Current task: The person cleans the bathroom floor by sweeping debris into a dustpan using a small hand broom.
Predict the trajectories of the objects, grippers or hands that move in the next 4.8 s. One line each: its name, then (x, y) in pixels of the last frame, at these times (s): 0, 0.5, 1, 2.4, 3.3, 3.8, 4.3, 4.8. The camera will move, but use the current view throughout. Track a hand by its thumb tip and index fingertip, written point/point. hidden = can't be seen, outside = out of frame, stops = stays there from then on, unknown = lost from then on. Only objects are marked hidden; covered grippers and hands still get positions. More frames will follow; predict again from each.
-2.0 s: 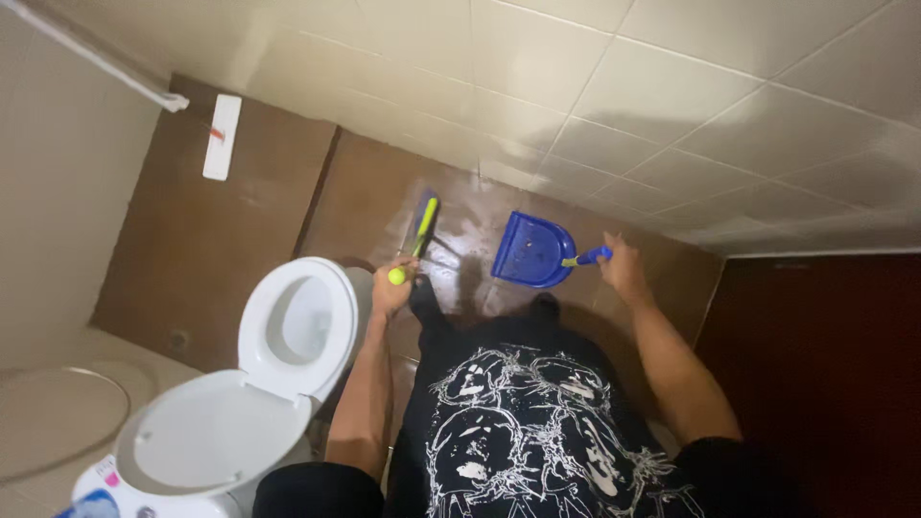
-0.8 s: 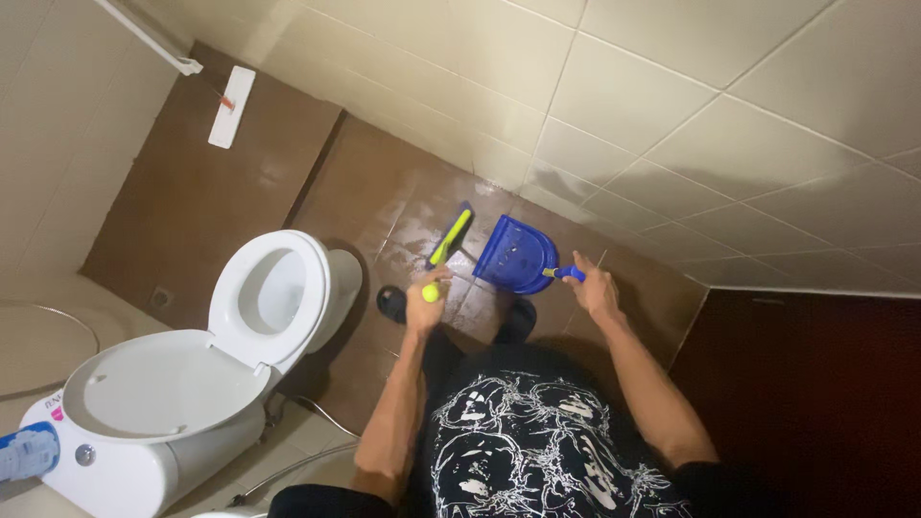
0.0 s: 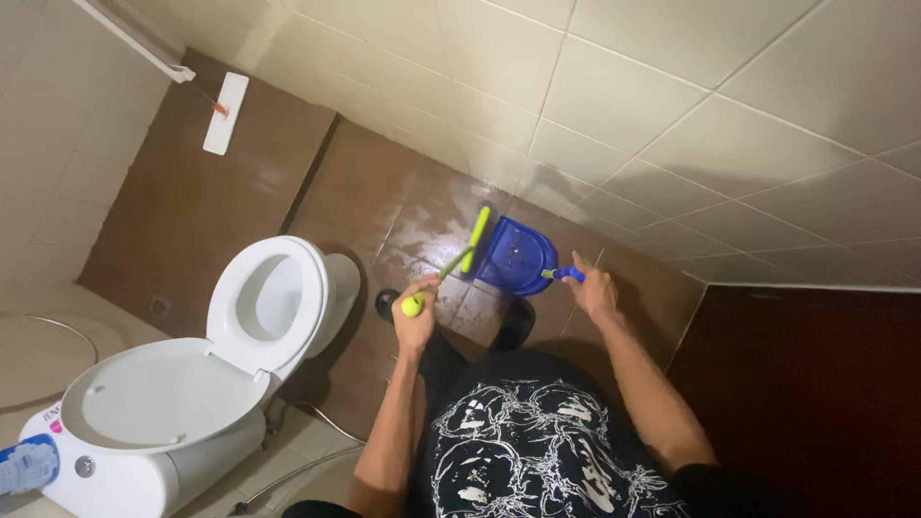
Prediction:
lime green broom: (472, 246) (483, 261) (488, 260) (463, 258) (409, 269) (429, 255) (499, 259) (526, 271)
blue long-handled dustpan: (517, 259) (522, 260) (528, 262) (516, 269) (523, 276) (535, 261) (558, 260) (569, 263)
left hand: (432, 290)/(437, 284) (470, 304)/(477, 297) (442, 298)/(446, 295) (418, 288)/(415, 274) (384, 299)/(382, 293) (434, 286)/(428, 281) (525, 318)/(520, 305) (507, 307)/(504, 293)
right hand: (565, 281)/(575, 251) (566, 282)/(577, 253) (568, 283)/(578, 253) (576, 288)/(584, 268) (584, 285)/(590, 266) (612, 264)/(616, 244) (623, 259)/(627, 234) (623, 258)/(628, 232)

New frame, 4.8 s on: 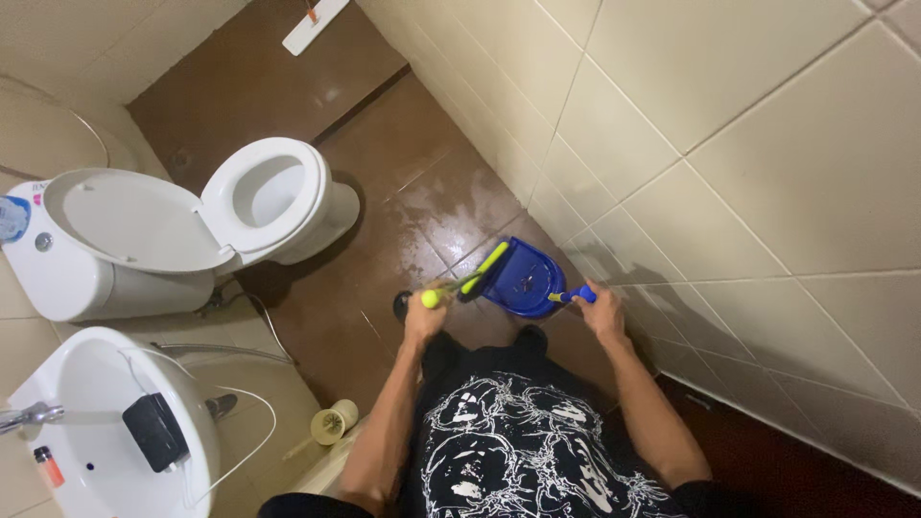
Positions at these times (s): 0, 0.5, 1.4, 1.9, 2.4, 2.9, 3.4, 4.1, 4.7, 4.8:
lime green broom: (481, 270) (444, 218) (481, 249) (474, 246) (472, 208) (505, 264) (474, 232) (503, 256) (476, 226) (495, 246)
left hand: (448, 296)/(451, 282) (430, 235)/(428, 222) (461, 307)/(466, 296) (440, 269)/(447, 255) (475, 242)/(474, 234) (479, 312)/(484, 296) (442, 263)/(445, 253) (474, 278)/(481, 271) (477, 265)/(480, 257) (482, 274)/(485, 270)
right hand: (572, 296)/(587, 275) (584, 299)/(596, 285) (566, 299)/(584, 277) (566, 299)/(582, 276) (563, 301)/(582, 276) (566, 297)/(583, 274) (562, 298)/(579, 275) (557, 304)/(574, 278) stops

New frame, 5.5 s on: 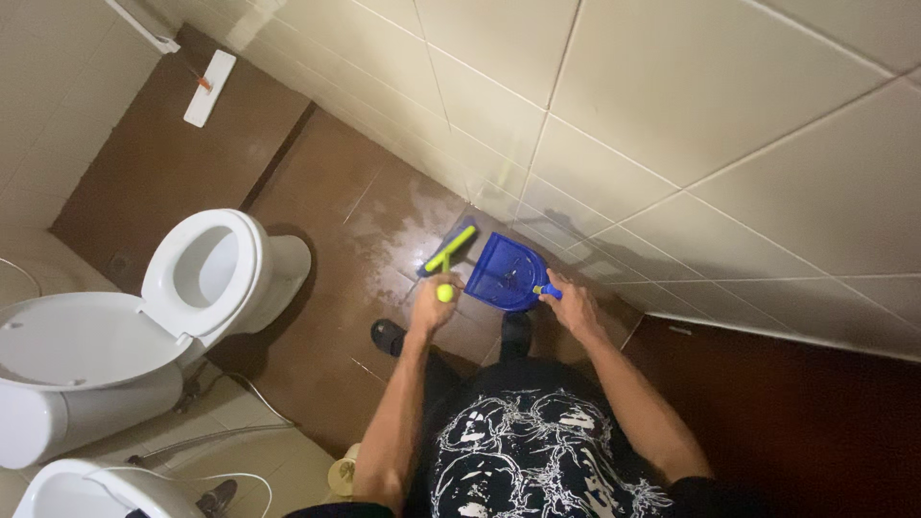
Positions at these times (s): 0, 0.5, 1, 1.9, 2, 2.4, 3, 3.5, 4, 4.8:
lime green broom: (448, 253) (474, 268) (470, 260) (475, 266) (485, 270) (457, 261) (478, 273) (449, 267) (414, 281) (428, 286)
blue long-handled dustpan: (507, 273) (510, 276) (505, 272) (505, 273) (510, 276) (504, 277) (507, 279) (510, 274) (529, 270) (520, 285)
left hand: (455, 291)/(460, 285) (421, 299)/(431, 294) (461, 296)/(464, 293) (465, 311)/(469, 302) (462, 309)/(466, 302) (435, 285)/(435, 276) (461, 304)/(467, 291) (416, 287)/(415, 271) (394, 290)/(392, 280) (438, 306)/(431, 301)
right hand: (541, 298)/(549, 269) (543, 299)/(551, 269) (539, 299)/(547, 268) (539, 299)/(546, 268) (539, 298)/(547, 269) (540, 298)/(548, 269) (539, 299)/(546, 269) (564, 304)/(567, 289) (591, 302)/(595, 286) (588, 296)/(590, 281)

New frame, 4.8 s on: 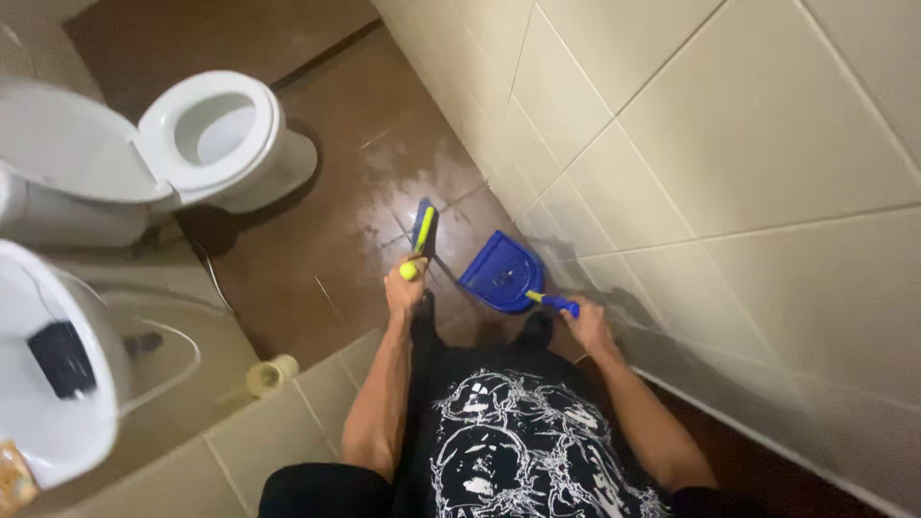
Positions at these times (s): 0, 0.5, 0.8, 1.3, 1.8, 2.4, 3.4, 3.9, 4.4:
lime green broom: (422, 237) (462, 267) (479, 282) (428, 261) (435, 229) (476, 254) (420, 225) (422, 229) (464, 295)
blue long-handled dustpan: (504, 273) (503, 281) (508, 285) (485, 294) (490, 300) (513, 294) (475, 284) (479, 288) (491, 306)
left hand: (423, 260)/(418, 253) (475, 308)/(467, 301) (460, 308)/(460, 301) (401, 267)/(408, 257) (421, 247)/(428, 237) (467, 314)/(461, 300) (405, 241)/(404, 234) (407, 268)/(410, 259) (436, 326)/(438, 311)
right hand: (562, 308)/(570, 295) (547, 323)/(552, 304) (548, 320)/(556, 303) (532, 339)/(544, 329) (528, 341)/(541, 332) (538, 340)/(547, 327) (517, 334)/(531, 325) (515, 337)/(533, 323) (517, 346)/(534, 329)

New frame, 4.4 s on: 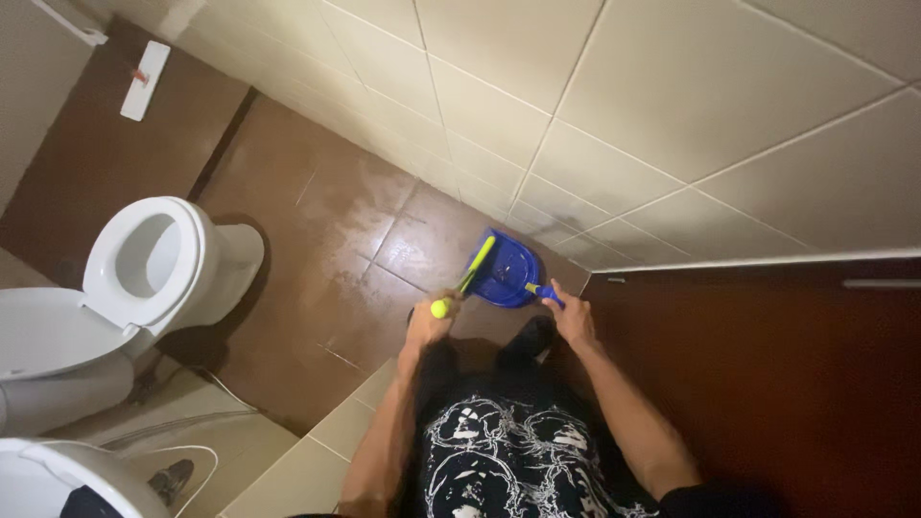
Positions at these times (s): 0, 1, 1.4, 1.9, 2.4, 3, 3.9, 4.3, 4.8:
lime green broom: (473, 268) (409, 231) (457, 259) (422, 242) (394, 235) (456, 257) (337, 263) (342, 285) (377, 304)
blue long-handled dustpan: (505, 270) (484, 269) (487, 269) (488, 263) (487, 265) (491, 264) (466, 254) (466, 244) (473, 226)
left hand: (458, 305)/(456, 292) (401, 263)/(400, 257) (423, 294)/(427, 287) (378, 262)/(383, 249) (396, 268)/(399, 269) (415, 296)/(421, 290) (317, 282)/(318, 272) (346, 311)/(340, 297) (399, 333)/(389, 323)
right hand: (544, 297)/(554, 276) (531, 303)/(543, 279) (524, 299)/(536, 277) (533, 301)/(545, 278) (531, 304)/(543, 281) (534, 294)/(545, 271) (534, 266)/(537, 252) (528, 219)/(525, 205) (524, 177)/(516, 166)

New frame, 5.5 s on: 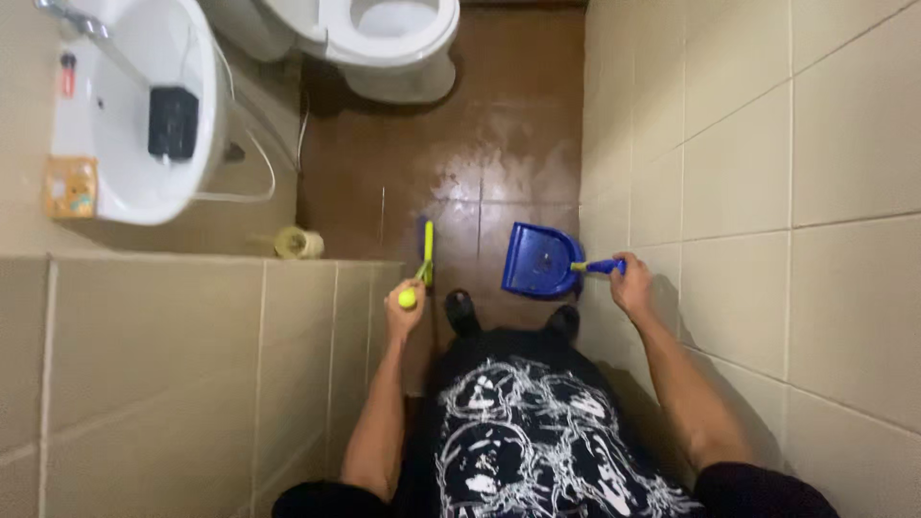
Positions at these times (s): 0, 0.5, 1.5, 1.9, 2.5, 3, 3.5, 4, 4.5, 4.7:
lime green broom: (427, 259) (458, 263) (452, 255) (428, 257) (454, 257) (510, 266) (429, 267) (481, 267) (502, 266) (473, 261)
left hand: (423, 285)/(421, 283) (466, 301)/(466, 294) (413, 283)/(418, 272) (415, 277)/(416, 269) (451, 294)/(449, 283) (455, 288)/(460, 280) (403, 285)/(404, 276) (457, 294)/(458, 286) (469, 284)/(469, 271) (445, 279)/(443, 265)
right hand: (614, 269)/(618, 255) (616, 277)/(625, 254) (638, 270)/(640, 255) (634, 270)/(638, 255) (615, 278)/(618, 251) (605, 288)/(622, 247) (604, 284)/(625, 244) (602, 292)/(617, 253) stops

